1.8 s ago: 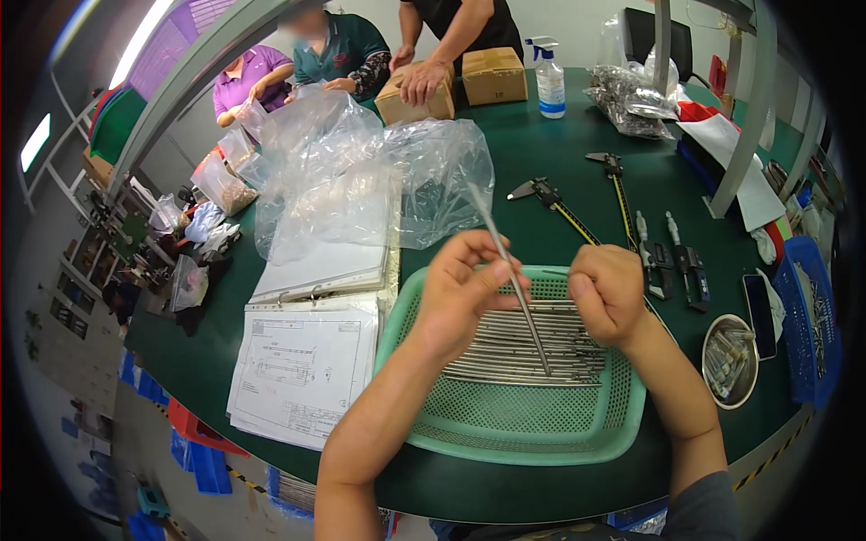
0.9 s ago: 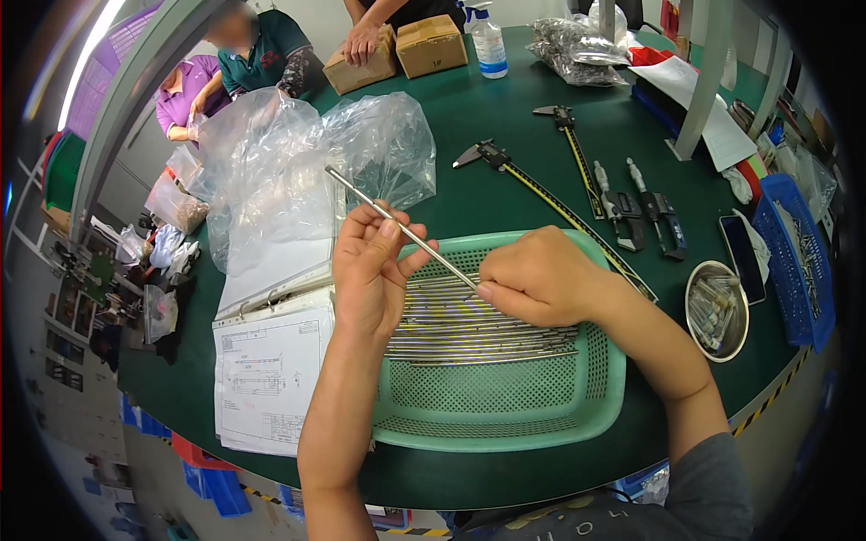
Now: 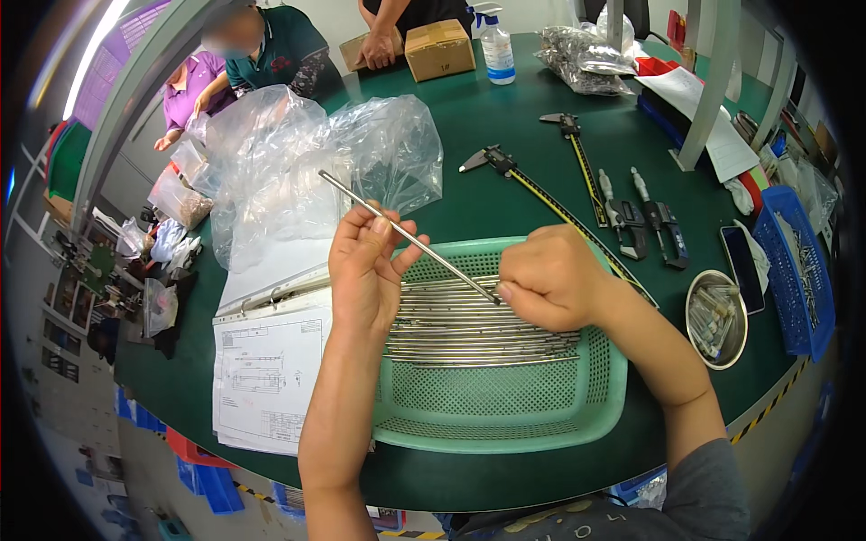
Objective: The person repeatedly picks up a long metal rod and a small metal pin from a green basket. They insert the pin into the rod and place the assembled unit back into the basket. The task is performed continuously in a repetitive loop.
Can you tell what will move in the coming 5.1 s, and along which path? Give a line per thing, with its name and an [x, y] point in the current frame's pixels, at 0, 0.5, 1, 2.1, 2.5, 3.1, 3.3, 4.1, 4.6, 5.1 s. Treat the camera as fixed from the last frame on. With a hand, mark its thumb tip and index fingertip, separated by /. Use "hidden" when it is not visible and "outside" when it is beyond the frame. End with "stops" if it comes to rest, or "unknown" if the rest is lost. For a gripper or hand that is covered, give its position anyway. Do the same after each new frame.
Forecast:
long metal rod: hidden hidden hidden [500, 323] [484, 282] [497, 280] [487, 274] [488, 272] [490, 268] [492, 263]
small metal pin: hidden hidden hidden [557, 221] [547, 218] [531, 213] [516, 210] [515, 231] [510, 224] [506, 218]
left hand: [379, 220]/[378, 207] [396, 217]/[389, 203] [489, 286]/[494, 273] [498, 327]/[499, 317] [482, 290]/[489, 274] [501, 293]/[505, 277] [491, 290]/[491, 272] [494, 287]/[492, 269] [452, 286]/[445, 275] [486, 275]/[491, 267]
right hand: [503, 289]/[527, 288] [507, 290]/[525, 286] [554, 265]/[565, 268] [574, 240]/[573, 251] [591, 206]/[582, 223] [543, 221]/[548, 230] [532, 220]/[539, 231] [534, 242]/[544, 251] [465, 253]/[473, 245] [524, 227]/[529, 232]

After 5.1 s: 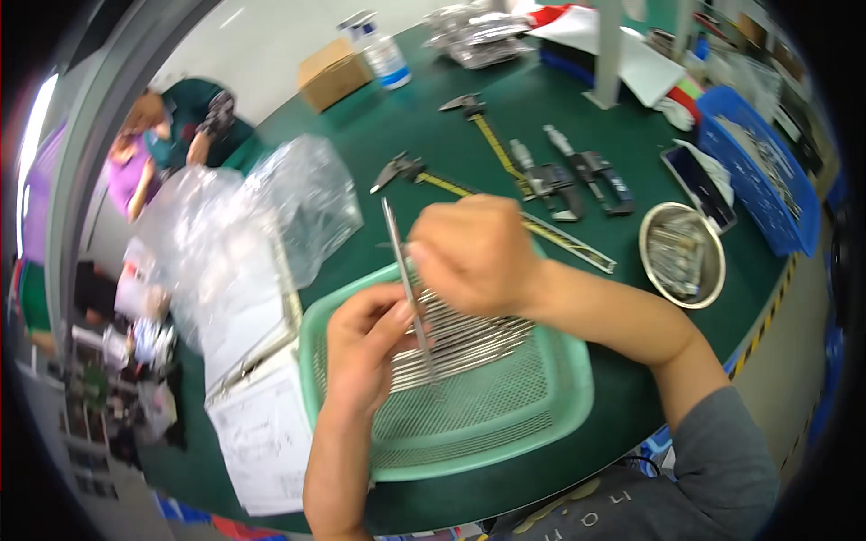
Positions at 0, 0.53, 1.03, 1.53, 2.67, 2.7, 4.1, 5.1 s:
long metal rod: [409, 289] [373, 295] [370, 294] [367, 291] [339, 296] [340, 297] [310, 303] hidden
small metal pin: [398, 245] [409, 310] [405, 320] [412, 315] hidden hidden hidden [403, 277]
left hand: [405, 304]/[411, 292] [350, 288]/[362, 270] [348, 287]/[358, 269] [347, 287]/[355, 268] [308, 287]/[316, 267] [308, 287]/[316, 268] [284, 297]/[284, 276] [413, 325]/[414, 317]
right hand: [419, 247]/[428, 249] [427, 309]/[455, 299] [424, 320]/[444, 309] [436, 314]/[453, 307] [432, 335]/[456, 319] [432, 335]/[456, 319] [408, 345]/[428, 332] [436, 283]/[445, 277]

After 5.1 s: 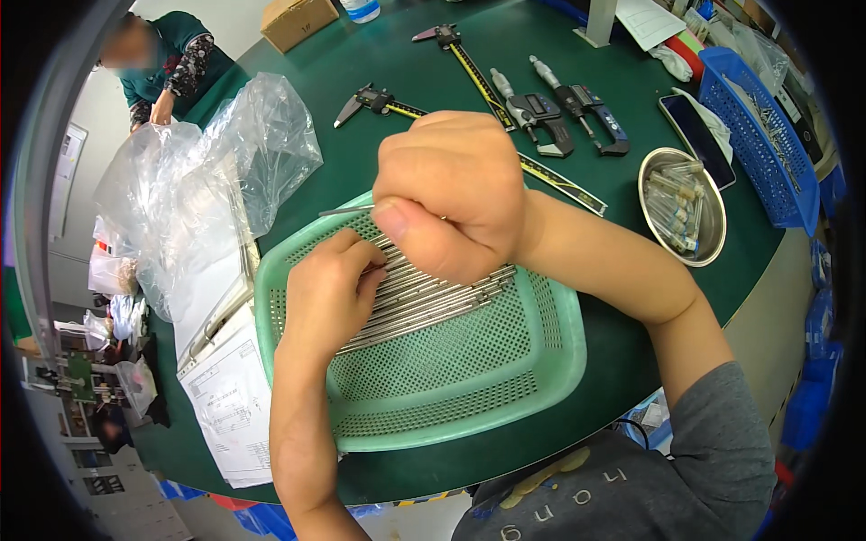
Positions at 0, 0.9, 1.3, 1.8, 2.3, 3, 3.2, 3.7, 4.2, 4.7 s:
long metal rod: hidden hidden hidden hidden [360, 201] [380, 252] [381, 247] [378, 253] stops
small metal pin: [348, 210] [342, 219] [377, 202] [429, 112] [410, 143] [367, 178] [370, 172] [353, 178] [364, 178] [362, 197]
bunch of metal rods: [426, 306] [450, 372] [426, 350] stops
left hand: [376, 269]/[376, 260] [424, 371]/[414, 361] [403, 284]/[402, 281] [399, 253]/[401, 243] [372, 219]/[364, 201] [368, 246]/[377, 223] [373, 244]/[380, 221] [370, 252]/[377, 223] [370, 241]/[379, 224] [358, 238]/[369, 220]
right hand: [390, 216]/[402, 209] [376, 222]/[400, 219] [400, 214]/[410, 205] [462, 108]/[469, 144] [438, 158]/[441, 178] [390, 185]/[407, 195] [392, 177]/[409, 187] [374, 176]/[388, 181] [387, 179]/[403, 187] [386, 199]/[401, 202]

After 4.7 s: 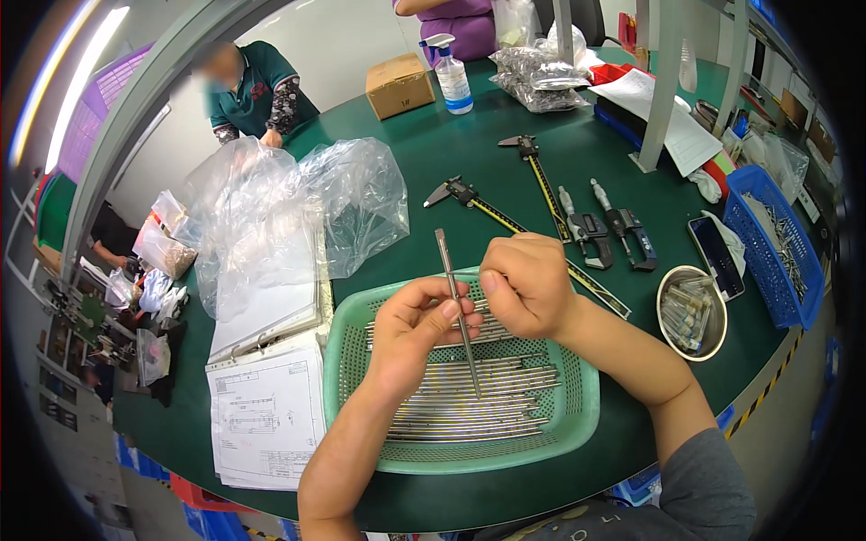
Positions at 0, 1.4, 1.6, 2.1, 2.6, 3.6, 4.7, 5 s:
long metal rod: [460, 312] [459, 312] [464, 314] [450, 307] [448, 307] [438, 301] [380, 286] [383, 284]
small metal pin: [468, 272] [471, 273] [466, 278] [464, 286] [463, 288] [456, 303] [453, 322] [454, 327]
left hand: [452, 301]/[460, 290] [452, 302]/[459, 290] [457, 305]/[464, 293] [438, 294]/[448, 281] [440, 298]/[447, 282] [423, 286]/[433, 271] [341, 267]/[344, 248] [353, 266]/[354, 247]
right hand: [485, 278]/[494, 282] [484, 279]/[495, 284] [480, 283]/[492, 286] [475, 290]/[490, 294] [476, 292]/[488, 296] [468, 306]/[481, 306] [465, 324]/[488, 319] [462, 333]/[479, 328]

